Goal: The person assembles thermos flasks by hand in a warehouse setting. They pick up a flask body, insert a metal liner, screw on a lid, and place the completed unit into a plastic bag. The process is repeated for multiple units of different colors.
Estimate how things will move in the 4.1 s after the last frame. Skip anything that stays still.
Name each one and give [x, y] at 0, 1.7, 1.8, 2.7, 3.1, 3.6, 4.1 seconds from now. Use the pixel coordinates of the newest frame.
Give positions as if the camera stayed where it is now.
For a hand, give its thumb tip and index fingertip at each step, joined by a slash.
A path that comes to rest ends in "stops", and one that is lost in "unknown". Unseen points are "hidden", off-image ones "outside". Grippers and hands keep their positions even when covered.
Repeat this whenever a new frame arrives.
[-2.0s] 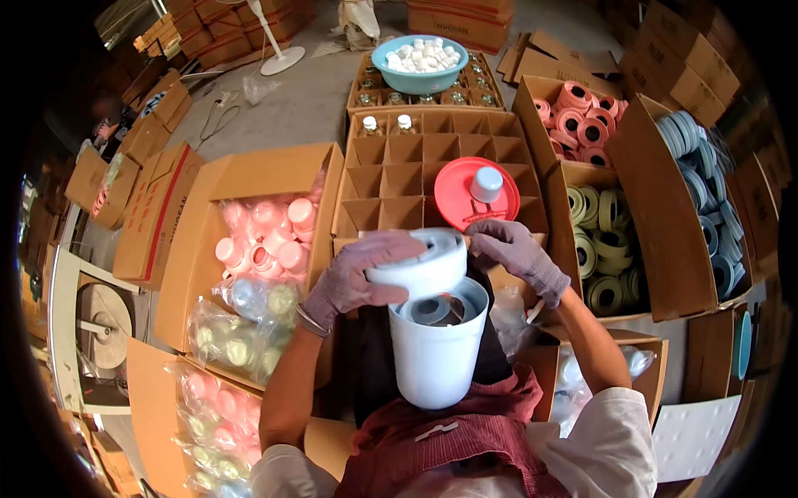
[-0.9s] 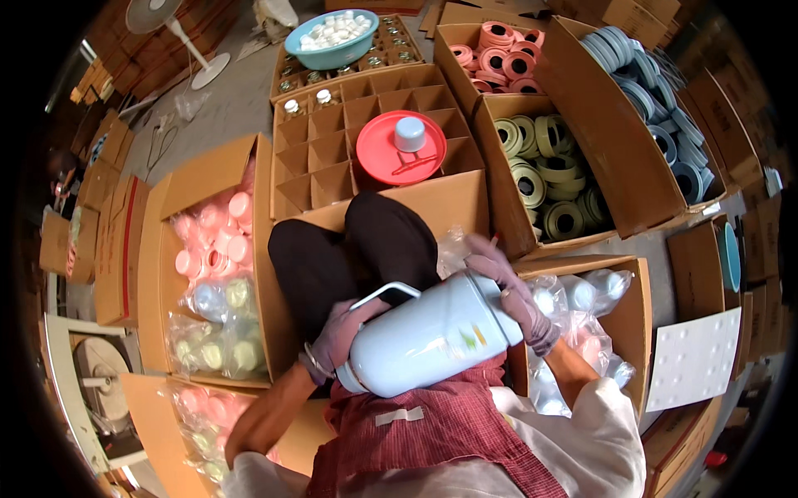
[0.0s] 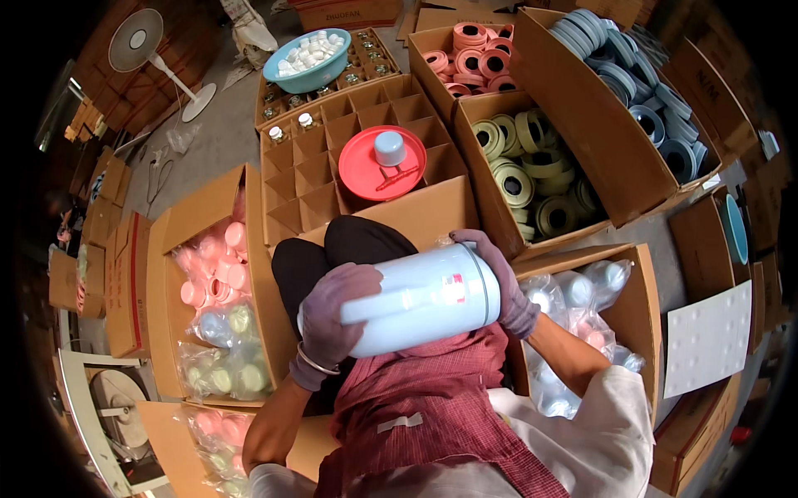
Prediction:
light blue flask body: [405, 303] [398, 307] [395, 306] [274, 162] [289, 152] [281, 148] [287, 297]
light blue flask base ring: [484, 284] [469, 283] [465, 283] [240, 109] [255, 126] [243, 112] [303, 256]
light blue cup cap: [389, 148] [389, 148] [389, 148] [395, 158] [333, 173] [332, 193] hidden
red two-pronged wrench: [397, 178] [397, 178] [397, 178] [397, 178] [397, 178] [397, 178] [354, 167]
left hand: [363, 301]/[368, 290] [339, 298]/[342, 285] [337, 296]/[341, 282] [288, 216]/[272, 187] [318, 183]/[305, 168] [296, 186]/[282, 170] [232, 293]/[241, 293]
right hand: [465, 269]/[452, 241] [455, 260]/[440, 238] [452, 254]/[438, 237] [388, 165]/[378, 146] [330, 195]/[331, 151] [334, 208]/[338, 177] [345, 167]/[352, 172]

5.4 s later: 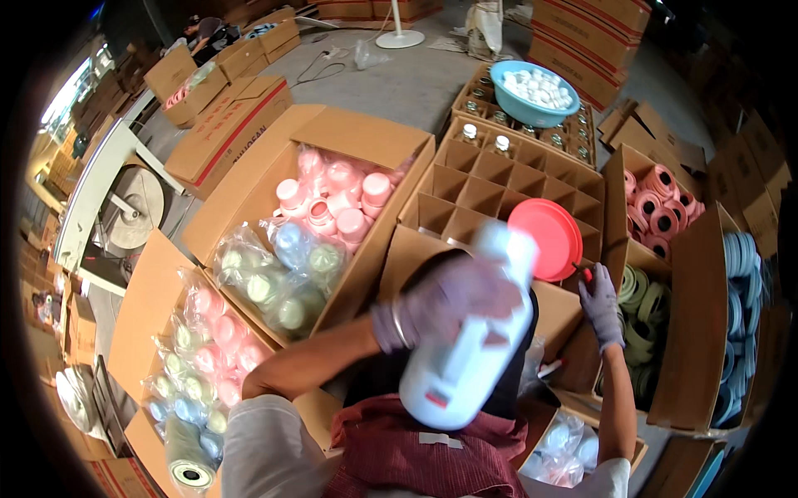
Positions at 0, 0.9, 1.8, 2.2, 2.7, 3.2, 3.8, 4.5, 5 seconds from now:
light blue flask body: [464, 349] hidden [463, 372] [463, 372] [463, 372] [457, 382] [273, 235] [271, 228] [269, 217]
light blue flask base ring: [433, 408] hidden hidden hidden hidden [433, 436] [324, 212] hidden hidden
light blue cup cap: [506, 253] hidden [499, 304] [499, 304] [499, 304] [487, 300] [201, 258] hidden hidden
red two-pronged wrench: [586, 274] [548, 263] stops
clear plastic bag: hidden [332, 173] [501, 174] [522, 236] [482, 360] [461, 371] [267, 237] [267, 222] [266, 215]
pink cup cap: [289, 194] [289, 194] [289, 194] [289, 194] [289, 194] [289, 194] [289, 194] [289, 194] [289, 177]
large cardboard box flap: [362, 134] [388, 92] [370, 120] stops
left hand: [498, 340]/[510, 316] [323, 181]/[322, 182] [487, 204]/[486, 170] [462, 230]/[469, 220] [385, 432]/[391, 427] [440, 360]/[434, 344] [253, 269]/[252, 262] [275, 228]/[268, 228] [298, 184]/[278, 165]
right hand: [581, 279]/[590, 273] [422, 110]/[420, 89] [523, 142]/[511, 149] [534, 259]/[540, 242] [481, 411]/[482, 399] [500, 374]/[523, 330] [353, 288]/[344, 259] [349, 223]/[342, 197] [506, 220]/[511, 183]

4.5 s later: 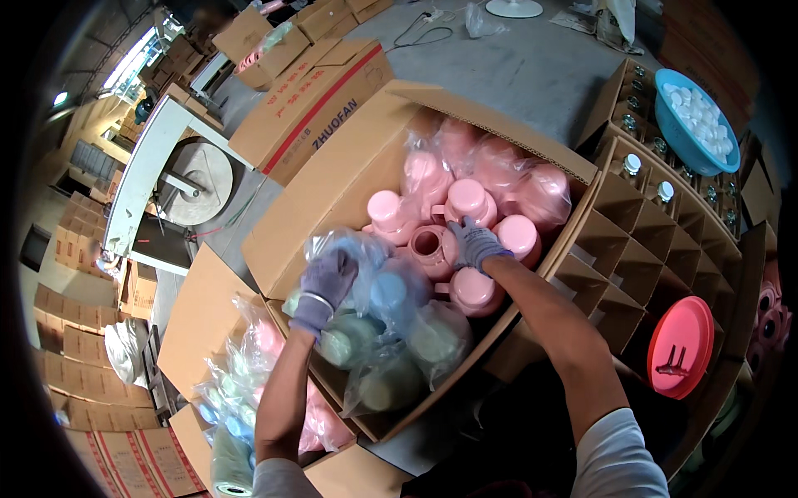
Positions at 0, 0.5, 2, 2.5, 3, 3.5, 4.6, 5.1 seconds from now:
pink flask body: [394, 229] [390, 227] [615, 431] [559, 458] [559, 458] [559, 458] [543, 472] [641, 482]
pink cup cap: hidden [668, 308] [698, 352] stops
pink cup cap: [387, 209] [376, 193] hidden [671, 355] stops
silver flask liner with white stopper: [661, 195] [661, 195] [661, 195] [661, 195] [657, 193] [728, 343] outside hidden
left hand: [354, 268]/[345, 264] [389, 202]/[361, 171] outside/[537, 496] [595, 309]/[604, 273] [592, 306]/[602, 272] [726, 390]/[759, 259] [543, 449]/[561, 422] unknown
right hand: [455, 264]/[450, 225] [657, 326]/[679, 282] unknown

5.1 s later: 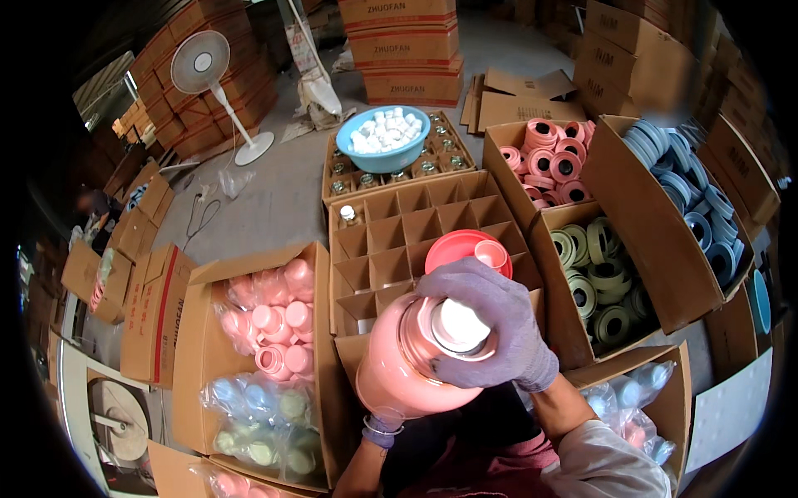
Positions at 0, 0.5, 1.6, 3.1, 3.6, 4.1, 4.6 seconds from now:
pink flask body: [415, 359] [415, 365] [399, 405] [419, 426] [449, 422] stops
silver flask liner with white stopper: [454, 327] [490, 349] hidden hidden [439, 392] stops
pink flask base ring: hidden hidden [525, 190] [379, 258] [396, 271] [400, 316] [416, 371]
right hand: [433, 360]/[429, 291] [467, 381]/[465, 306] [512, 200]/[518, 191] [396, 276]/[389, 270] [441, 309]/[429, 297] [432, 332]/[414, 298] [470, 320]/[460, 322]

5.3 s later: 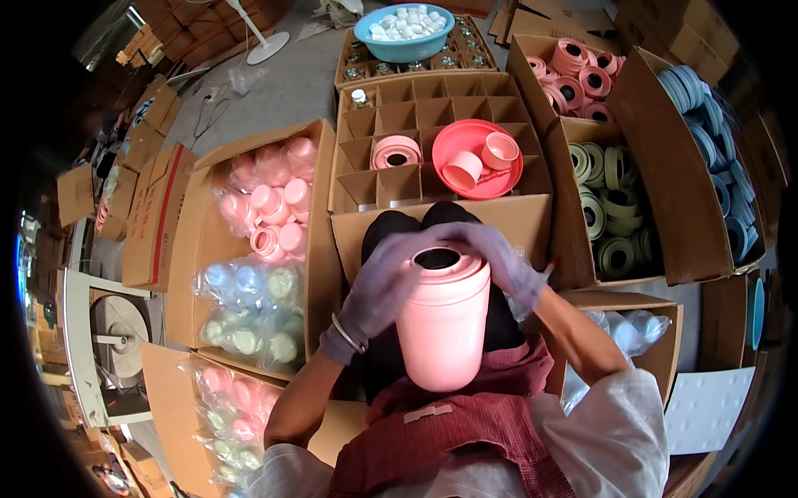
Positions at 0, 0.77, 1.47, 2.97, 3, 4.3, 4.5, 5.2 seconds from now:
red two-pronged wrench: [493, 176] [493, 176] [493, 176] [493, 176] [493, 176] hidden hidden [463, 164]
pink flask body: [443, 326] [475, 337] [478, 310] [467, 312] [461, 304] [387, 119] [385, 119] [357, 284]
pink flask base ring: [441, 265] [558, 320] [565, 308] [545, 291] [539, 275] [345, 78] [342, 74] [395, 246]
left hand: [414, 265]/[422, 235] [451, 329]/[459, 315] [447, 296]/[453, 283] [416, 303]/[424, 283] [402, 294]/[411, 278] [380, 161]/[402, 151] [374, 160]/[392, 149] [306, 276]/[308, 268]
right hand: [462, 247]/[439, 239] [555, 318]/[559, 274] [564, 286]/[550, 253] [541, 256]/[526, 238] [539, 240]/[526, 221] [473, 161]/[459, 159] [435, 200]/[468, 149] [467, 160]/[462, 160]

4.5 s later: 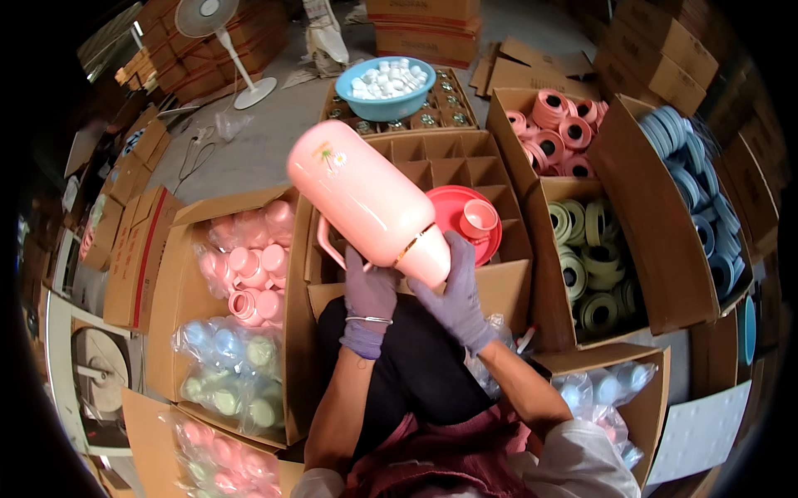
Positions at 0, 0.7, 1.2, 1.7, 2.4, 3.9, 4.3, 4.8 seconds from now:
red two-pronged wrench: hidden [440, 241] [422, 391] [459, 302] [458, 229] hidden hidden [475, 268]
pink flask body: [362, 193] [335, 358] [331, 359] [352, 343] [426, 399] [426, 399] [426, 399] [424, 417]
pink cup cap: [425, 258] hidden hidden hidden [420, 327] [420, 327] [420, 327] [389, 336]
pink flask base ring: [318, 147] [371, 328] [377, 335] [427, 327] hidden hidden hidden hidden
clear plastic bag: hidden hidden hidden hidden [204, 269] [428, 228] [382, 298] [422, 407]
left hand: [349, 242]/[368, 229] [283, 355]/[285, 346] [304, 344]/[310, 333] [287, 342]/[289, 326] [238, 274]/[222, 267] [401, 231]/[403, 231] [356, 323]/[350, 310] outside/[432, 496]
right hand: [411, 285]/[445, 232] [445, 235]/[440, 234] [439, 373]/[416, 365] [442, 314]/[441, 310] [461, 238]/[459, 225] [438, 207]/[431, 197] [458, 268]/[457, 253] [488, 466]/[484, 452]

